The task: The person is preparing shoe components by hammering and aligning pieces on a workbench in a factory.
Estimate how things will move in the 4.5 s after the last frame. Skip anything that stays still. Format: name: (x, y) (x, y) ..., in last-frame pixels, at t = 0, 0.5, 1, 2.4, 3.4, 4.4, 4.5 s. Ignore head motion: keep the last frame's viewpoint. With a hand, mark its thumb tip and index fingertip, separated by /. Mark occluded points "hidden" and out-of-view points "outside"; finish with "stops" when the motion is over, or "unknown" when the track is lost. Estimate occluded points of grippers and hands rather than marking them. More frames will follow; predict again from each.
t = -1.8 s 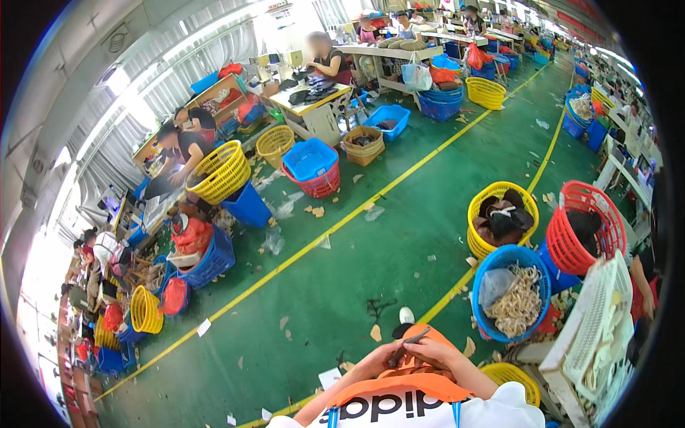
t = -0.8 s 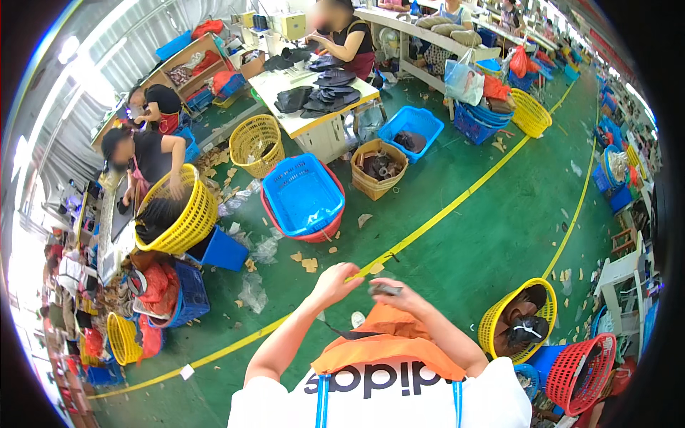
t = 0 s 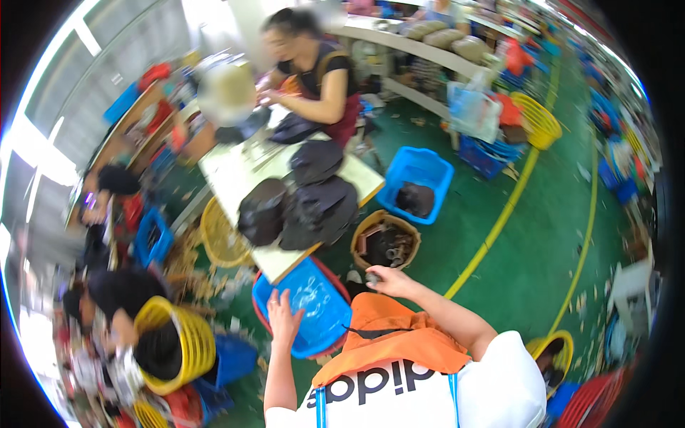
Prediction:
claw hammer with wooden handle: (374, 278) (364, 190) (334, 218) (377, 222) (374, 217) stops
large stack of black shoe uppers: (321, 212) (324, 214) (328, 220) (307, 214) stops
black shoe upper piece: hidden hidden hidden (308, 210) (369, 188) stops
left hand: (301, 311)/(285, 291) (309, 249)/(292, 244) (301, 234)/(291, 242) (289, 238)/(292, 219) (358, 213)/(369, 201) stops
right hand: (368, 287)/(367, 273) (352, 201)/(355, 191) (327, 223)/(335, 209) (369, 221)/(373, 207) (367, 216)/(371, 213) stops

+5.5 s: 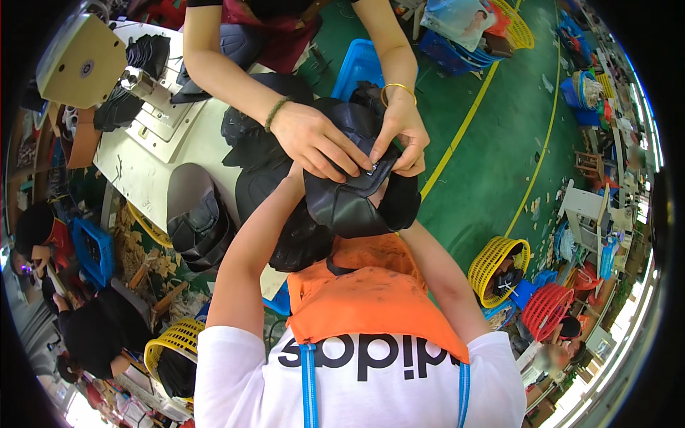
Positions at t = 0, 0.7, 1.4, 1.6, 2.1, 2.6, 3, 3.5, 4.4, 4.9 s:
claw hammer with wooden handle: hidden hidden hidden (370, 199) (370, 196) (375, 194) (374, 189) (389, 186) (359, 180) (353, 166)
black shoe upper piece: hidden hidden hidden hidden (295, 191) (285, 196) (284, 198) (325, 135) (336, 135) (333, 130)
left hand: (327, 168)/(337, 172) (328, 173)/(337, 178) (320, 185)/(333, 172) (246, 184)/(255, 167) (268, 197)/(265, 170) (293, 238)/(298, 209) (290, 232)/(296, 216) (337, 175)/(342, 160) (332, 179)/(336, 162) (333, 182)/(333, 160)

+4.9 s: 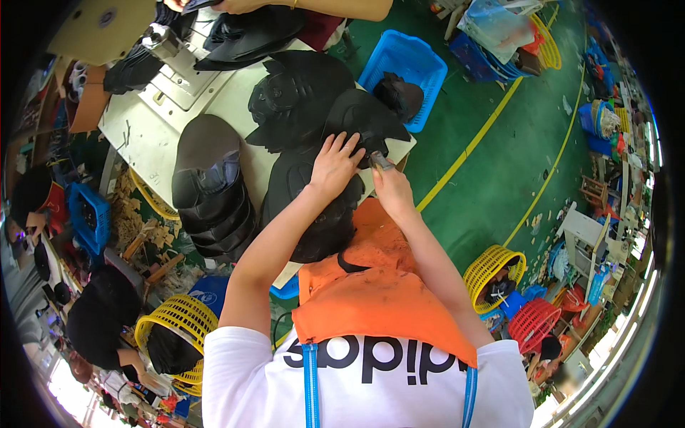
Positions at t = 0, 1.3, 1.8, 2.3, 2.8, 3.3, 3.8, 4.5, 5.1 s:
claw hammer with wooden handle: (380, 164) (386, 156) (377, 163) (388, 153) (390, 160) (388, 158) (381, 157) (423, 158) (413, 168)
black shoe upper piece: hidden (369, 124) (354, 115) (381, 138) (381, 138) hidden hidden hidden hidden
black shoe upper piece: hidden hidden hidden (311, 185) (348, 105) (364, 121) (363, 121) (355, 116) (240, 124)
left hand: (358, 176)/(362, 154) (350, 164)/(360, 153) (355, 168)/(363, 158) (332, 226)/(339, 196) (337, 151)/(349, 128) (347, 162)/(358, 149) (352, 171)/(364, 159) (374, 158)/(373, 135) (223, 132)/(241, 111)
right hand: (374, 170)/(380, 162) (379, 162)/(381, 156) (371, 166)/(379, 160) (377, 160)/(382, 159) (379, 167)/(383, 171) (382, 164)/(382, 155) (374, 165)/(378, 161) (414, 158)/(411, 158) (406, 171)/(402, 169)

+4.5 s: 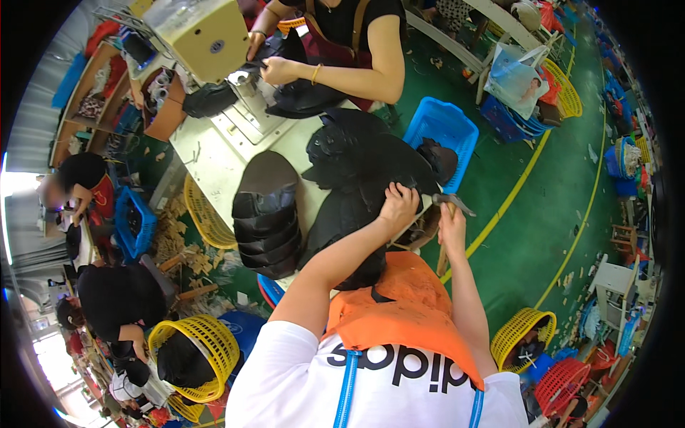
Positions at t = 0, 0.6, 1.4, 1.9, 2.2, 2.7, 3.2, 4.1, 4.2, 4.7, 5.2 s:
claw hammer with wooden handle: (451, 204) (441, 214) (403, 169) (415, 176) (434, 193) (382, 185) (405, 202) (421, 220) (418, 220) (419, 215) (442, 218)
small stack of black shoe uppers: (342, 144) (342, 144) (356, 147) (382, 155) (410, 148) (343, 229) hidden hidden hidden hidden hidden
black shoe upper piece: (394, 169) (302, 154) (292, 166) (292, 166) (292, 166) (292, 166) (292, 166) (292, 166) (292, 166) (292, 166) hidden
black shoe upper piece: hidden hidden hidden hidden hidden hidden (341, 215) (400, 181) (400, 182) (402, 179) (348, 143)
left hand: (409, 208)/(409, 187) (287, 160)/(304, 145) (346, 134)/(321, 125) (375, 145)/(365, 119) (407, 145)/(407, 116) (341, 225)/(322, 217) (323, 241)/(332, 225) (395, 213)/(408, 200) (396, 214)/(409, 202) (399, 219)/(411, 200) (329, 163)/(346, 155)
right hand: (442, 204)/(441, 206) (435, 215)/(432, 216) (403, 160)/(404, 161) (416, 159)/(413, 155) (448, 171)/(436, 162) (374, 194)/(374, 190) (398, 208)/(398, 205) (414, 225)/(416, 227) (413, 225)/(417, 228) (411, 221)/(417, 227) (434, 222)/(435, 222)

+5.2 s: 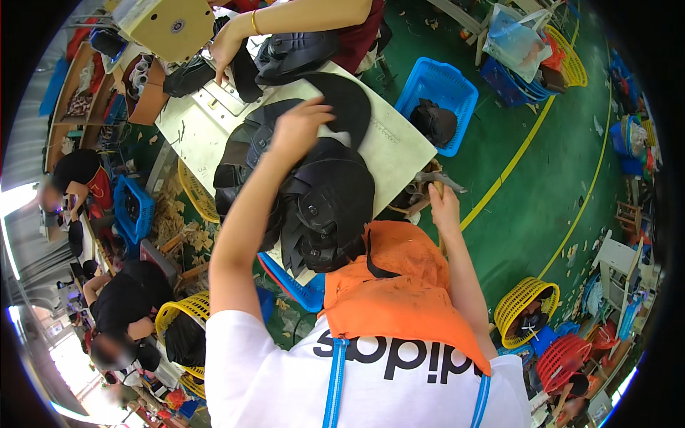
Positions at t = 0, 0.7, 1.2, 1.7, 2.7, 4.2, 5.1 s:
claw hammer with wooden handle: (440, 183) (422, 187) (434, 183) (411, 178) (417, 174) (423, 184) (412, 173)
black shoe upper piece: (334, 107) (289, 129) (289, 129) (289, 129) (289, 129) hidden hidden
black shoe upper piece: hidden (334, 183) (387, 137) (391, 138) (396, 140) (298, 122) (298, 122)
black shoe upper piece: hidden hidden hidden hidden hidden (335, 181) (395, 135)
left hand: (315, 129)/(333, 119) (310, 217)/(332, 207) (384, 172)/(392, 159) (379, 177)/(388, 169) (387, 176)/(389, 173) (324, 223)/(341, 192) (381, 181)/(391, 169)
right hand: (431, 187)/(434, 186) (414, 192)/(417, 187) (427, 185)/(430, 180) (404, 184)/(410, 185) (410, 180)/(415, 180) (413, 189)/(417, 182) (407, 178)/(410, 178)

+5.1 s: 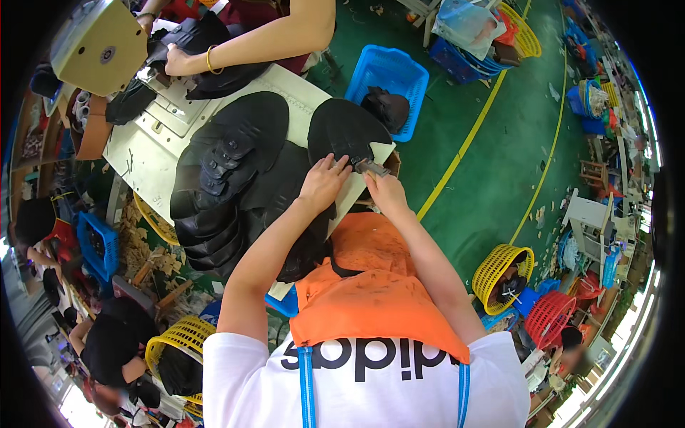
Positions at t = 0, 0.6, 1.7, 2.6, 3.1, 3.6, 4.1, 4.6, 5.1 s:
claw hammer with wooden handle: (370, 169) (366, 155) (399, 170) (390, 165) (373, 175) (367, 169) (371, 161) (371, 159) (375, 152)
black shoe upper piece: (347, 132) (342, 133) (246, 136) stops
black shoe upper piece: hidden hidden (301, 186) (341, 134) (335, 121) (344, 131) (345, 127) (338, 126) (329, 140)
left hand: (339, 181)/(347, 167) (348, 176)/(350, 167) (304, 202)/(313, 178) (334, 163)/(345, 148) (336, 157)/(346, 138) (334, 178)/(344, 166) (340, 178)/(347, 167) (340, 166)/(345, 151) (338, 176)/(344, 159)
right hand: (365, 175)/(368, 174) (365, 165)/(373, 165) (391, 174)/(392, 169) (379, 170)/(381, 174) (366, 182)/(369, 175) (360, 175)/(365, 172) (361, 167)/(366, 175) (363, 165)/(368, 165) (365, 160)/(373, 160)

